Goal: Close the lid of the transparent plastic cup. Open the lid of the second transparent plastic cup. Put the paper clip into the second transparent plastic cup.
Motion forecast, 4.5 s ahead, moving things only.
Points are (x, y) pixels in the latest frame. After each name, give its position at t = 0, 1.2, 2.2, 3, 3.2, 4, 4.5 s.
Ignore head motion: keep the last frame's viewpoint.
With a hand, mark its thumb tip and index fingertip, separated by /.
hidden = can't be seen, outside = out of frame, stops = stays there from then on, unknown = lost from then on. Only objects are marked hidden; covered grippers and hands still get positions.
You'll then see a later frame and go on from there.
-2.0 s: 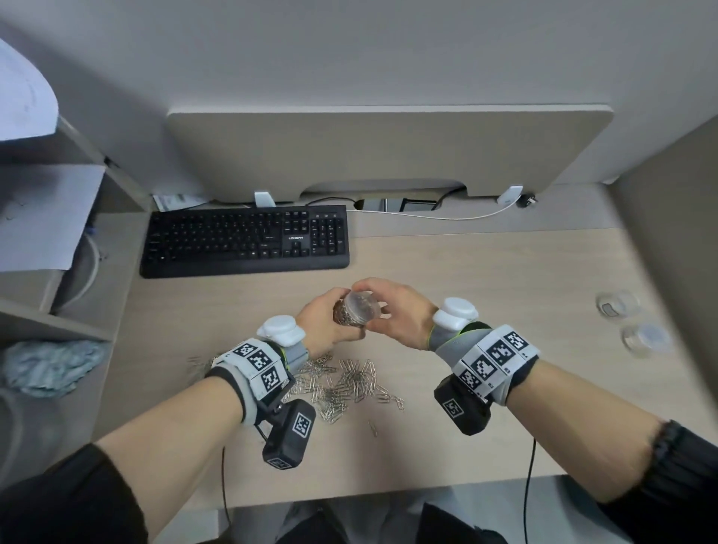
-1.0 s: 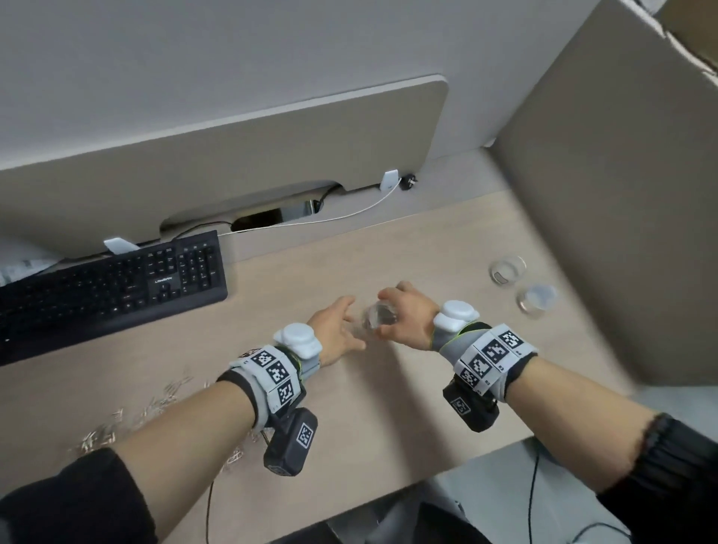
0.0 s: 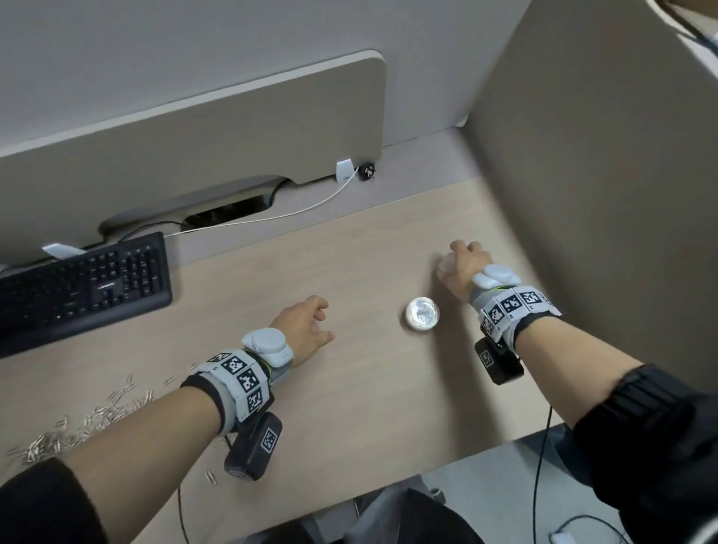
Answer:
clear plastic cup: (448, 267) (91, 391) (122, 416) (16, 497) (26, 499) (19, 504) (14, 508)
round clear plastic lid: hidden (149, 358) hidden (328, 363) stops
bunch of metal paper clips: (90, 424) (90, 424) (90, 424) (116, 470) (114, 469) (144, 444) (150, 446)
left hand: (333, 333)/(325, 306) (101, 422)/(92, 389) (134, 440)/(114, 415) (22, 526)/(7, 506) (30, 529)/(16, 492) (24, 531)/(5, 504) (19, 533)/outside
right hand: (444, 264)/(454, 255) (125, 397)/(112, 356) (292, 378)/(311, 356) (164, 458)/(201, 434) (140, 469)/(175, 440) (177, 429)/(198, 419) (174, 485)/(174, 429)

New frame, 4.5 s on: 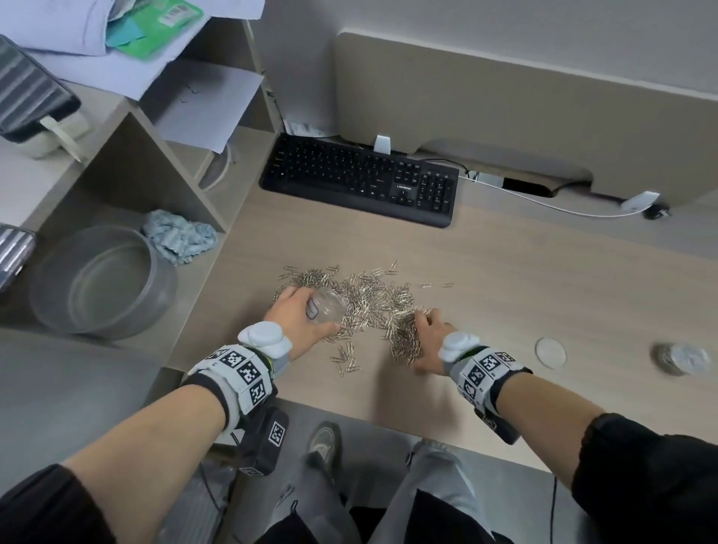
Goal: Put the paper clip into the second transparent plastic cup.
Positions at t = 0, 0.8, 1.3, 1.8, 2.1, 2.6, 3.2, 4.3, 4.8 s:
clear plastic cup: (325, 306) (335, 296) (332, 297) (368, 293) (388, 295) (403, 288) (398, 290) (336, 302) (333, 307)
bunch of metal paper clips: (398, 325) (392, 315) (383, 312) (408, 313) (431, 293) (424, 283) (403, 284) (395, 315) (379, 313)
left hand: (339, 326)/(319, 300) (346, 316)/(329, 288) (345, 316)/(325, 288) (370, 313)/(361, 282) (393, 318)/(380, 281) (413, 314)/(398, 278) (413, 313)/(393, 274) (344, 325)/(329, 292) (342, 329)/(325, 294)
right hand: (411, 366)/(422, 324) (398, 341)/(403, 291) (410, 316)/(397, 299) (428, 301)/(423, 299) (436, 283)/(431, 279) (419, 274)/(418, 271) (415, 272)/(406, 273) (395, 315)/(407, 312) (382, 316)/(393, 316)

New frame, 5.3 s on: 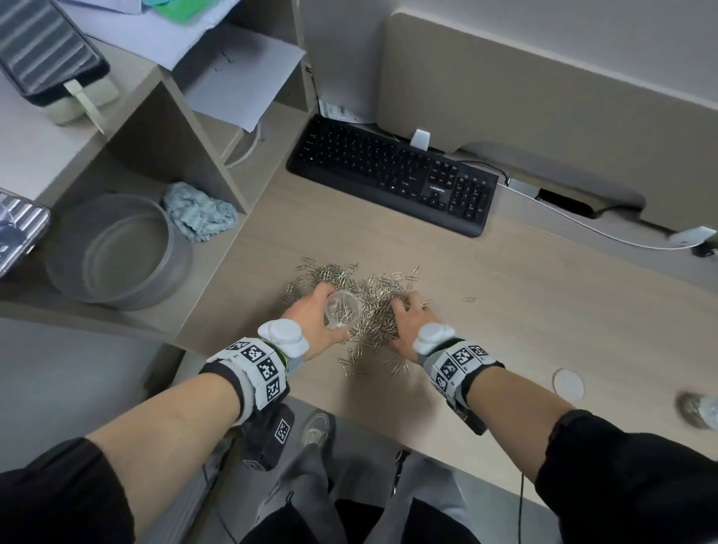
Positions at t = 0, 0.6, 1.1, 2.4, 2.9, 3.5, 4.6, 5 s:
clear plastic cup: (343, 310) (374, 303) (452, 295) (436, 289) (375, 281) (349, 280) (338, 295) (388, 284)
bunch of metal paper clips: (381, 314) (422, 311) (462, 294) (435, 289) (375, 281) (349, 280) (392, 306) (395, 278)
left hand: (350, 333)/(335, 296) (380, 327)/(369, 285) (457, 322)/(447, 281) (442, 315)/(429, 274) (380, 301)/(365, 263) (355, 301)/(339, 270) (343, 315)/(330, 283) (398, 310)/(382, 270)
right hand: (399, 341)/(398, 308) (432, 313)/(428, 309) (473, 278)/(471, 278) (475, 266)/(467, 269) (471, 290)/(472, 289) (437, 286)/(443, 287) (399, 298)/(395, 296) (404, 273)/(404, 266)

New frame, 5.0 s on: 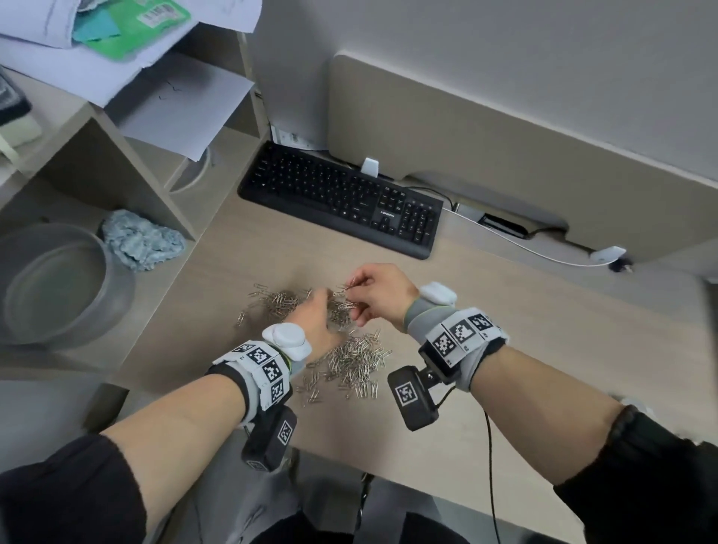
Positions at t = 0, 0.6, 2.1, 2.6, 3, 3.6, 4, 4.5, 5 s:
clear plastic cup: (339, 310) (328, 311) (354, 327) (363, 318) (348, 321) (278, 352) (276, 349) (271, 354) (297, 341)
bunch of metal paper clips: (343, 305) (328, 311) (357, 326) (364, 318) (348, 321) (343, 371) (327, 362) (315, 350) (349, 344)
left hand: (348, 336)/(332, 296) (338, 335)/(319, 298) (359, 348)/(347, 309) (377, 342)/(363, 306) (359, 344)/(342, 305) (285, 378)/(278, 339) (281, 373)/(273, 338) (282, 378)/(270, 343) (306, 366)/(295, 331)
right hand: (351, 299)/(350, 294) (367, 298)/(360, 298) (371, 317)/(368, 311) (372, 308)/(369, 309) (382, 302)/(376, 306) (344, 364)/(353, 371) (337, 393)/(343, 343) (328, 365)/(324, 327) (364, 336)/(355, 336)

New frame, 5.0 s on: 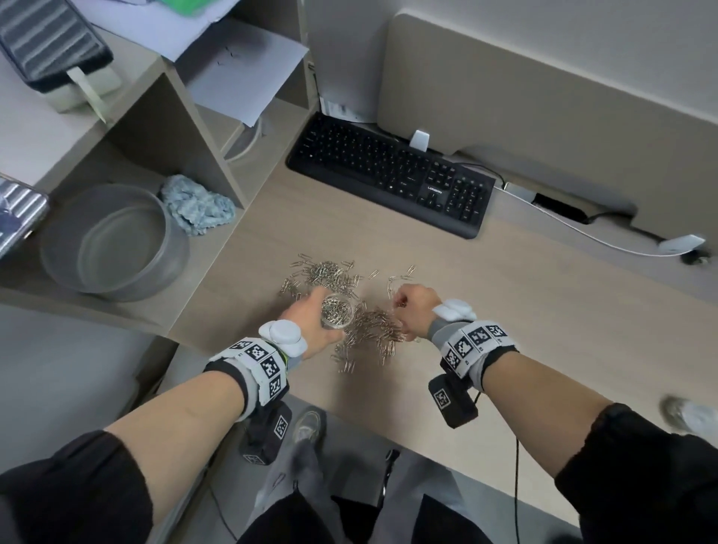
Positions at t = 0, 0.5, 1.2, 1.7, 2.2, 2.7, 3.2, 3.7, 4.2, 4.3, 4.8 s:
clear plastic cup: (338, 311) (389, 301) (353, 299) (297, 305) (292, 303) (357, 297) (391, 294) (369, 288) (351, 277) (349, 280) (313, 303)
bunch of metal paper clips: (388, 319) (393, 301) (353, 299) (346, 315) (356, 315) (380, 281) (394, 291) (371, 288) (351, 277) (349, 280) (358, 324)
left hand: (346, 336)/(336, 301) (401, 326)/(389, 294) (355, 320)/(351, 281) (304, 327)/(298, 292) (296, 325)/(292, 291) (364, 319)/(355, 282) (399, 319)/(386, 282) (383, 313)/(369, 280) (364, 302)/(343, 273) (359, 305)/(339, 274) (322, 330)/(307, 292)
right hand: (404, 312)/(395, 311) (402, 294)/(395, 290) (429, 289)/(424, 294) (340, 332)/(362, 298) (372, 314)/(360, 301) (392, 286)/(385, 280) (403, 283)/(394, 282) (390, 276)/(377, 278) (413, 285)/(403, 287) (417, 304)/(419, 305) (346, 343)/(375, 312)

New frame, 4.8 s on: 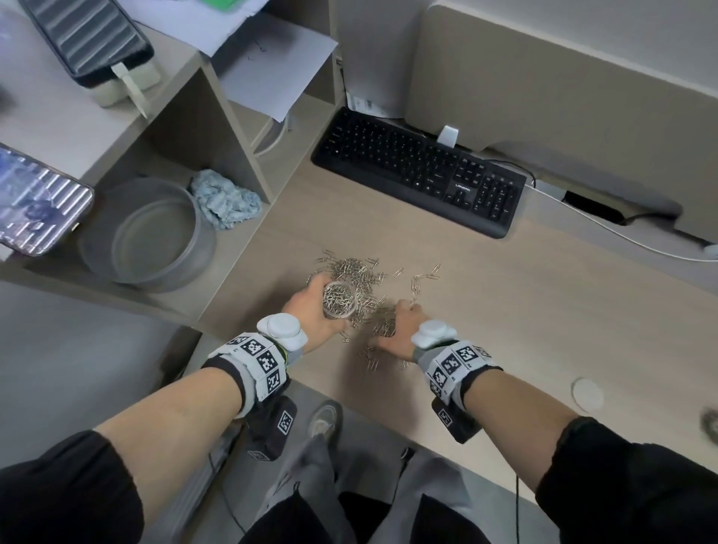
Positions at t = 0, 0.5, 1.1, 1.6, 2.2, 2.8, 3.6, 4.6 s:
clear plastic cup: (340, 299) (336, 305) (392, 294) (369, 288) (292, 290) (336, 288) (404, 272) (394, 268)
bunch of metal paper clips: (384, 322) (384, 315) (398, 290) (369, 287) (343, 281) (374, 285) (408, 268) (394, 265)
left hand: (349, 326)/(335, 288) (346, 329)/(332, 292) (398, 317)/(386, 283) (381, 310)/(362, 277) (304, 311)/(285, 282) (345, 310)/(330, 274) (414, 298)/(400, 263) (407, 294)/(393, 256)
right hand: (372, 340)/(401, 310) (406, 323)/(400, 307) (407, 283)/(402, 275) (391, 261)/(380, 261) (357, 310)/(335, 264) (383, 279)/(379, 275) (419, 255)/(410, 255) (393, 252)/(397, 253)

